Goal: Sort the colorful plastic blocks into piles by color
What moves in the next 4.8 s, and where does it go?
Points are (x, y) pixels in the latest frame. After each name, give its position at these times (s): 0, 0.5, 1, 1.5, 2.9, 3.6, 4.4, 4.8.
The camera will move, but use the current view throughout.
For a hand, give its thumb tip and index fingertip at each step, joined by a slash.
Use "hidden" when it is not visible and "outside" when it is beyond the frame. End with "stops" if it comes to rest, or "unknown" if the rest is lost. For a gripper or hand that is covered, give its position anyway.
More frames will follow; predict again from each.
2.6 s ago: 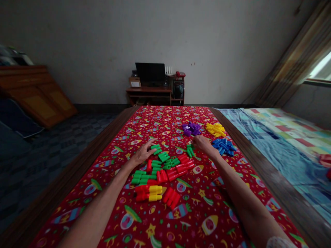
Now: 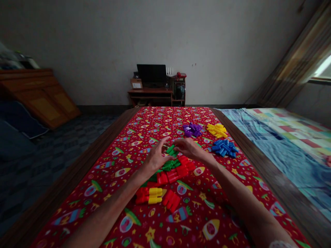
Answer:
green plastic block: (171, 150) (196, 148) hidden hidden hidden hidden hidden hidden
green plastic block: (175, 164) (175, 164) (175, 164) (175, 164) (192, 146) hidden hidden hidden
green three-peg block: (138, 180) (138, 180) (138, 180) (138, 180) (138, 180) (138, 180) (138, 166) (141, 162)
left hand: (173, 155)/(169, 138) (169, 165)/(171, 159) (165, 155)/(164, 156) (159, 159)/(160, 155) (187, 180)/(191, 172) (147, 161)/(150, 157) (146, 169)/(147, 163) (151, 163)/(150, 157)
right hand: (177, 148)/(174, 147) (198, 137)/(199, 141) (180, 146)/(181, 147) unknown

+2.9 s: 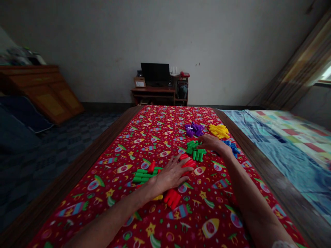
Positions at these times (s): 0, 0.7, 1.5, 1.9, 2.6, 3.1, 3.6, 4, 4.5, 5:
green three-peg block: (140, 176) (140, 176) (143, 159) (146, 155) (163, 157) (165, 159) (162, 155) (164, 158) (166, 160) (176, 164)
left hand: (188, 179)/(192, 171) (148, 158)/(151, 155) (147, 167)/(149, 161) (152, 161)/(151, 155) (170, 160)/(167, 153) (172, 161)/(170, 154) (170, 155)/(166, 149) (173, 160)/(169, 154) (170, 159)/(169, 154) (177, 166)/(174, 156)
right hand: (198, 147)/(198, 144) (164, 175)/(162, 173) (161, 161)/(157, 155) (188, 150)/(185, 150) (178, 162)/(180, 163) (202, 154)/(206, 157) (180, 167)/(182, 168) (174, 162)/(172, 154) (206, 153)/(201, 149) (180, 162)/(179, 162)

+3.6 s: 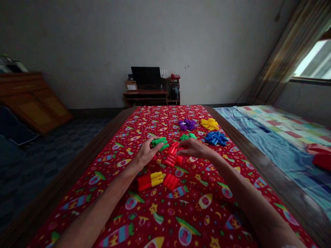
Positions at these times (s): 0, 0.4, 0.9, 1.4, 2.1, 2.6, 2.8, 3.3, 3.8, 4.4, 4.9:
yellow plastic block: (157, 178) (157, 178) (157, 178) (157, 178) (157, 178) (157, 178) (157, 178) (157, 178) (157, 178) (158, 180) (160, 172)
green three-peg block: (158, 143) (160, 147) (162, 149) (171, 151) (185, 139) hidden hidden hidden hidden hidden hidden
left hand: (165, 144)/(162, 142) (168, 150)/(165, 146) (166, 149)/(165, 146) (172, 154)/(169, 147) (166, 155)/(166, 154) (166, 170)/(168, 160) (164, 162)/(167, 159) (176, 166)/(181, 157) (170, 163)/(174, 157) (169, 173)/(167, 166) (154, 175)/(158, 172)
right hand: (175, 155)/(177, 156) (170, 152)/(168, 145) (199, 143)/(194, 140) (175, 150)/(174, 151) (182, 144)/(180, 146) unknown

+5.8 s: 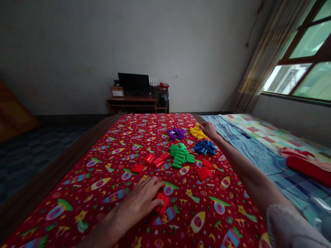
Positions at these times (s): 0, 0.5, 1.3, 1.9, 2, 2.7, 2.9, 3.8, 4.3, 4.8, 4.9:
red three-peg block: (161, 203) (161, 204) (175, 187) (186, 175) stops
red three-peg block: hidden hidden (138, 198) (160, 187) (165, 186) (199, 180) (200, 180) (200, 180) hidden hidden hidden
small red block: (137, 169) (137, 169) (137, 169) (137, 169) (137, 169) hidden hidden (150, 170) (177, 182) hidden hidden
left hand: (159, 201)/(163, 187) (158, 203)/(161, 194) (148, 186)/(148, 181) (158, 189)/(156, 188) (164, 186)/(161, 186) (146, 166)/(152, 161) (144, 166)/(150, 162) (147, 172)/(150, 171) (175, 185)/(174, 184) (161, 167)/(163, 160) (161, 167)/(162, 162)
right hand: (200, 126)/(200, 126) (199, 126)/(200, 127) (169, 176)/(169, 178) (177, 187)/(171, 175) (170, 192)/(163, 181) (202, 173)/(204, 177) (179, 177)/(176, 175) (196, 168)/(192, 167) (182, 188)/(177, 180) (203, 166)/(202, 164) (201, 166)/(198, 166)

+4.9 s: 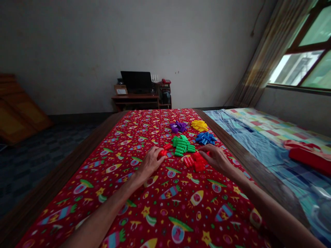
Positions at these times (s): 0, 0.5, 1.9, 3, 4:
bunch of red blocks: (197, 161) (197, 161) (210, 157) (206, 161) (206, 161)
left hand: (164, 156)/(165, 151) (171, 155)/(171, 153) (214, 163)/(211, 150) (185, 152)/(187, 143) (181, 158)/(183, 146)
right hand: (200, 153)/(198, 153) (197, 161)/(193, 158) (215, 148)/(207, 151) (232, 134)/(221, 138) (194, 149)/(193, 150)

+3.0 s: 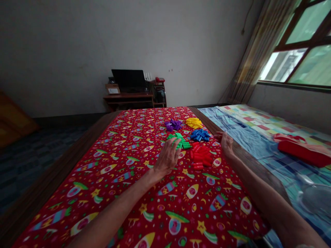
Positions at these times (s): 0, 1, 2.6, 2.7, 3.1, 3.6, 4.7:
bunch of blue blocks: (200, 136) (200, 136) (200, 136) (200, 136) (200, 136) (200, 136) (169, 146)
bunch of red blocks: (201, 156) (201, 156) (201, 156) (201, 156) (201, 156) (201, 156) (192, 165)
left hand: (180, 149)/(182, 141) (177, 155)/(178, 144) unknown
right hand: (225, 130)/(215, 134) (189, 146)/(188, 147) (216, 128)/(215, 136) (215, 130)/(214, 137) (215, 131)/(214, 138) (215, 132)/(215, 139) (190, 114)/(185, 119)

